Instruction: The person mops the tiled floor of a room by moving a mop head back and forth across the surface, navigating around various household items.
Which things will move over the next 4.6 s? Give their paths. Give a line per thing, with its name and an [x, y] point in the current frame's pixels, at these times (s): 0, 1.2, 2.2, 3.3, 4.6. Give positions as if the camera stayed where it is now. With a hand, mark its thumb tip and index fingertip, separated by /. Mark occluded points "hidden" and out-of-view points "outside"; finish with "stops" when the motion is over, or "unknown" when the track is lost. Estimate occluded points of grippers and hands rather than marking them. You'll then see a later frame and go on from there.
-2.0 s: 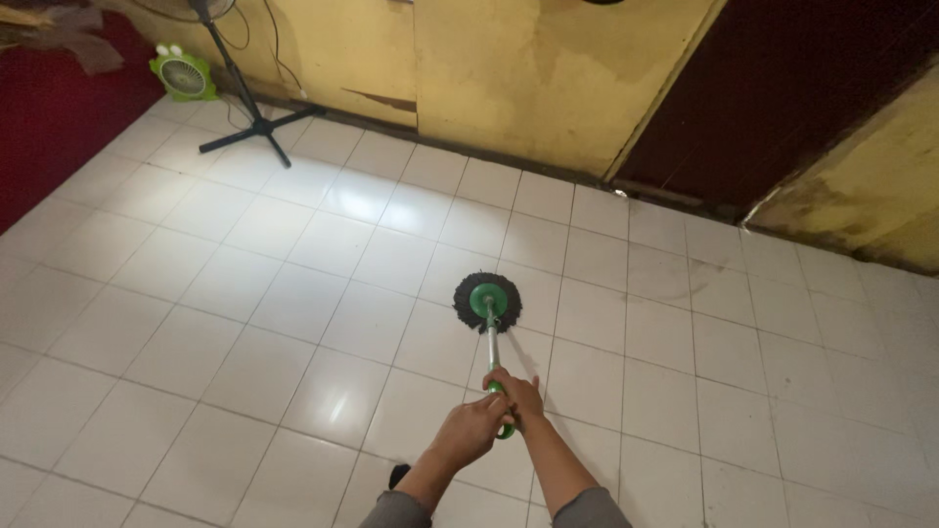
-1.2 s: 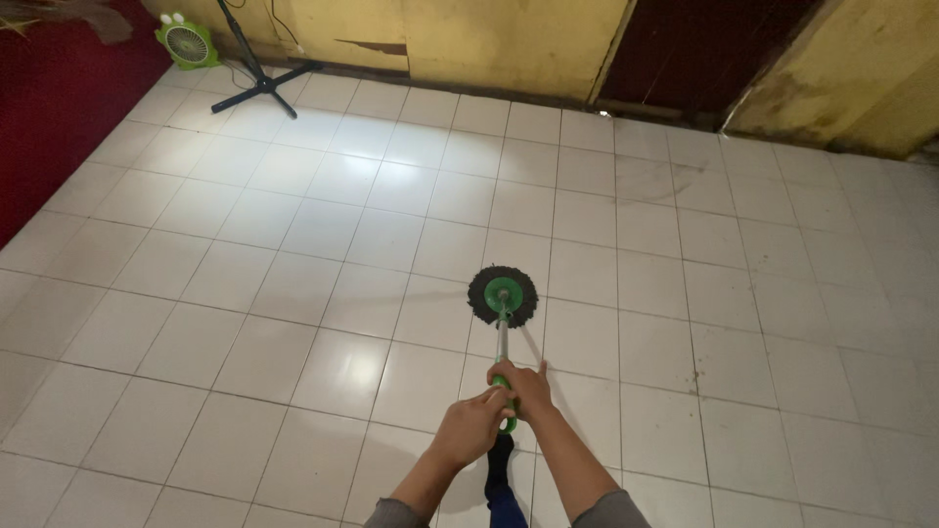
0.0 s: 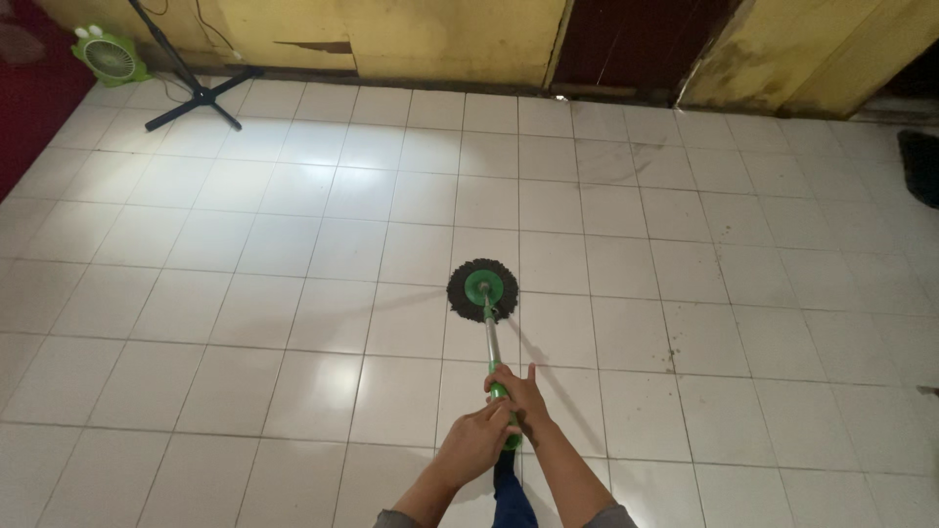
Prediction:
green spin mop with round dark head: [487, 299] [530, 267] [541, 400] [617, 213] [602, 84]
left hand: [517, 429]/[510, 415] [556, 387]/[551, 376] [548, 487]/[538, 479] [675, 292]/[661, 290] [643, 139]/[641, 135]
right hand: [497, 397]/[491, 397] [537, 364]/[527, 361] [521, 462]/[521, 450] [620, 290]/[620, 289] [614, 153]/[615, 153]

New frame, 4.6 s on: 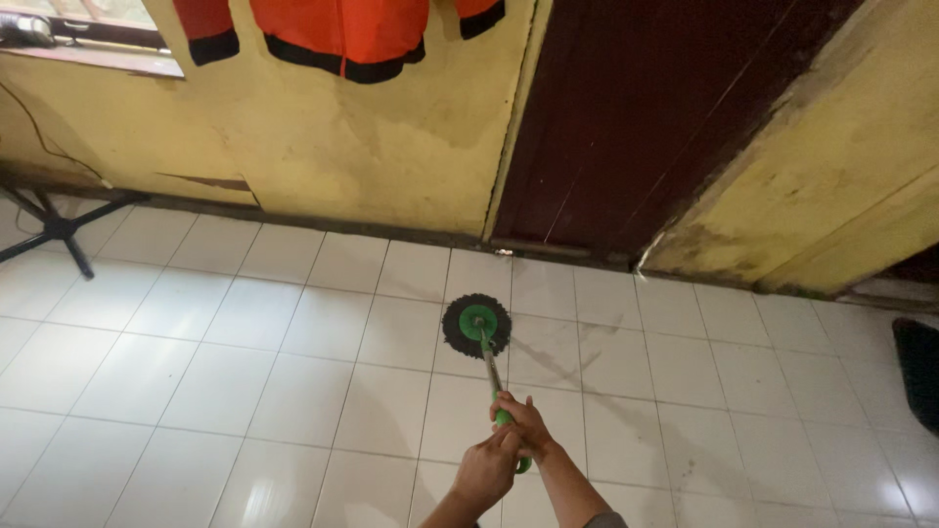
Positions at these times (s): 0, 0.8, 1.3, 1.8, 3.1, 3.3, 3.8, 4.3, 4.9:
green spin mop with round dark head: [481, 333] [492, 271] [471, 399] [466, 506] outside outside outside outside [558, 413]
left hand: [515, 454]/[513, 447] [514, 380]/[513, 368] outside outside outside outside outside outside outside
right hand: [495, 426]/[498, 423] [495, 347]/[496, 358] [479, 479]/[472, 499] outside outside outside outside outside [563, 508]/[569, 499]

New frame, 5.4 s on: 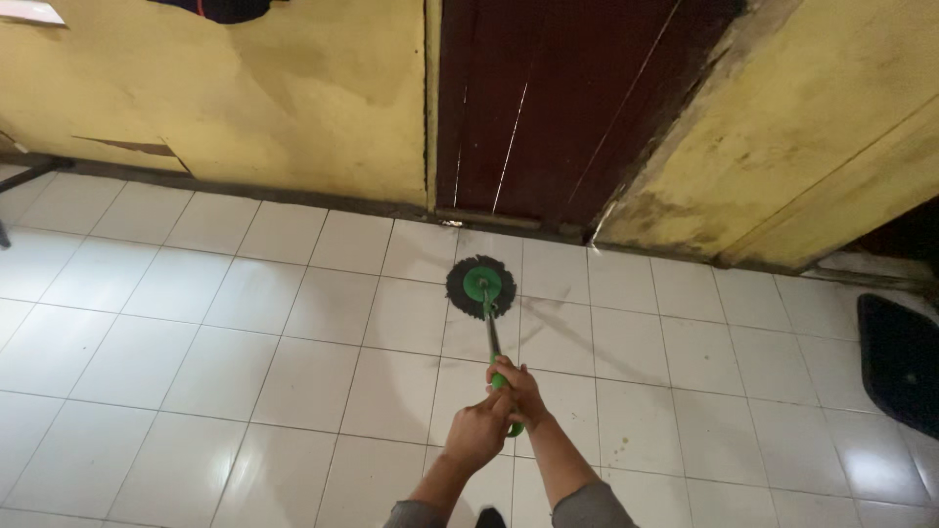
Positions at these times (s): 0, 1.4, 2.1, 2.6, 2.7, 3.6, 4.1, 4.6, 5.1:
green spin mop with round dark head: [486, 296] [438, 451] [507, 269] [505, 264] [498, 276] [440, 334] [489, 243] [476, 256] [413, 261]
left hand: [511, 416]/[507, 404] outside [528, 368]/[533, 356] [530, 377]/[530, 369] [519, 392]/[519, 384] [460, 482]/[456, 476] [516, 331]/[510, 325] [472, 351]/[475, 341] [355, 326]/[368, 316]
right hand: [490, 387]/[494, 382] outside [516, 332]/[519, 339] [509, 358]/[507, 345] [506, 370]/[505, 366] [444, 437]/[450, 429] [488, 320]/[494, 310] [453, 343]/[460, 339] [377, 318]/[383, 317]

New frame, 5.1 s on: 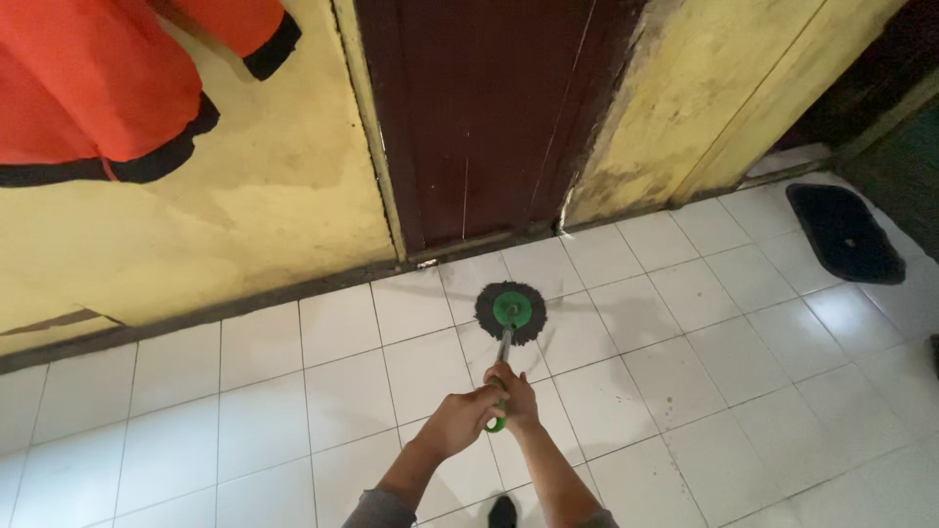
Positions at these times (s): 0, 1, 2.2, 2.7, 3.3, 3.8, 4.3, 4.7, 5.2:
green spin mop with round dark head: [511, 320] [525, 223] [521, 341] [632, 364] [725, 413] [740, 410] [889, 440] outside [842, 499]
left hand: [501, 411]/[505, 395] [515, 295]/[521, 288] [472, 433]/[482, 432] [571, 454]/[582, 449] [634, 491]/[656, 488] [609, 461]/[632, 462] [743, 470]/[763, 475] [816, 502]/[821, 502] [683, 492]/[692, 481]
right hand: [486, 385]/[490, 383] [502, 293]/[506, 292] [477, 404]/[487, 407] [565, 419]/[576, 428] [630, 457]/[640, 455] [617, 443]/[626, 442] [742, 461]/[744, 457] [822, 502]/[820, 499] [688, 474]/[699, 487]

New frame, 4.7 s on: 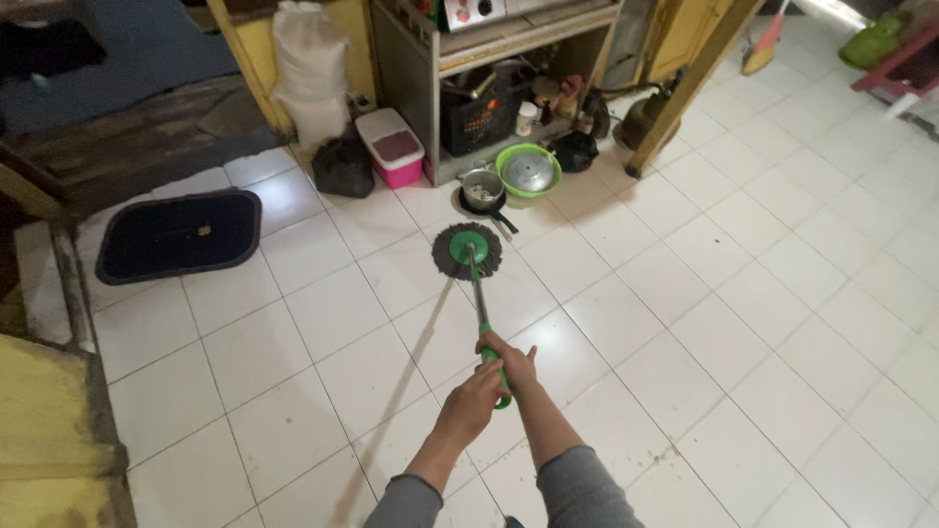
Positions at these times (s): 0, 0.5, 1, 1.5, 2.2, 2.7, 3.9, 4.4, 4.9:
green spin mop with round dark head: [472, 261] [510, 395] [533, 432] [574, 277] [581, 298] [633, 507] [708, 298] [701, 346] [687, 494]
left hand: [501, 389]/[497, 381] outside outside [594, 410]/[586, 393] [608, 444]/[598, 433] outside [685, 431]/[700, 409] [671, 503]/[668, 491] outside
right hand: [484, 358]/[480, 356] [508, 513]/[516, 499] outside [567, 375]/[562, 378] [576, 410]/[573, 407] outside [668, 407]/[670, 387] [629, 464]/[631, 441] outside

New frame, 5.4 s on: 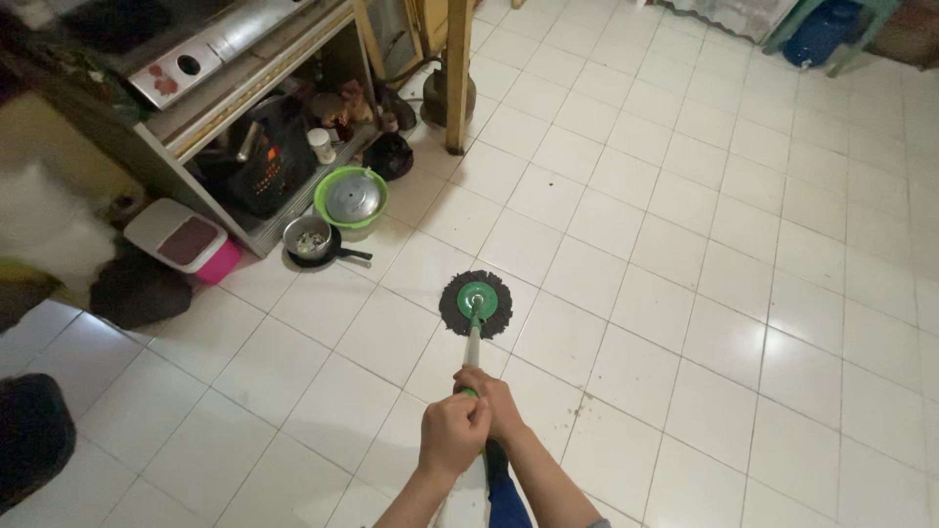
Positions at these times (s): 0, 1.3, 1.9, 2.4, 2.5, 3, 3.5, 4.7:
green spin mop with round dark head: [477, 312] [477, 220] [512, 224] [609, 139] [618, 132] [662, 117] [731, 117] [786, 70]
left hand: [485, 400]/[473, 418] [476, 314]/[475, 320] [501, 304]/[492, 315] [585, 196]/[568, 208] [594, 183]/[577, 194] [643, 166]/[629, 174] [708, 176]/[694, 183] [790, 116]/[773, 123]
right hand: [458, 403]/[459, 392] [458, 318]/[458, 311] [478, 304]/[478, 300] [555, 201]/[555, 202] [565, 190]/[563, 191] [610, 175]/[609, 175] [671, 182]/[668, 176] [739, 126]/[736, 128]

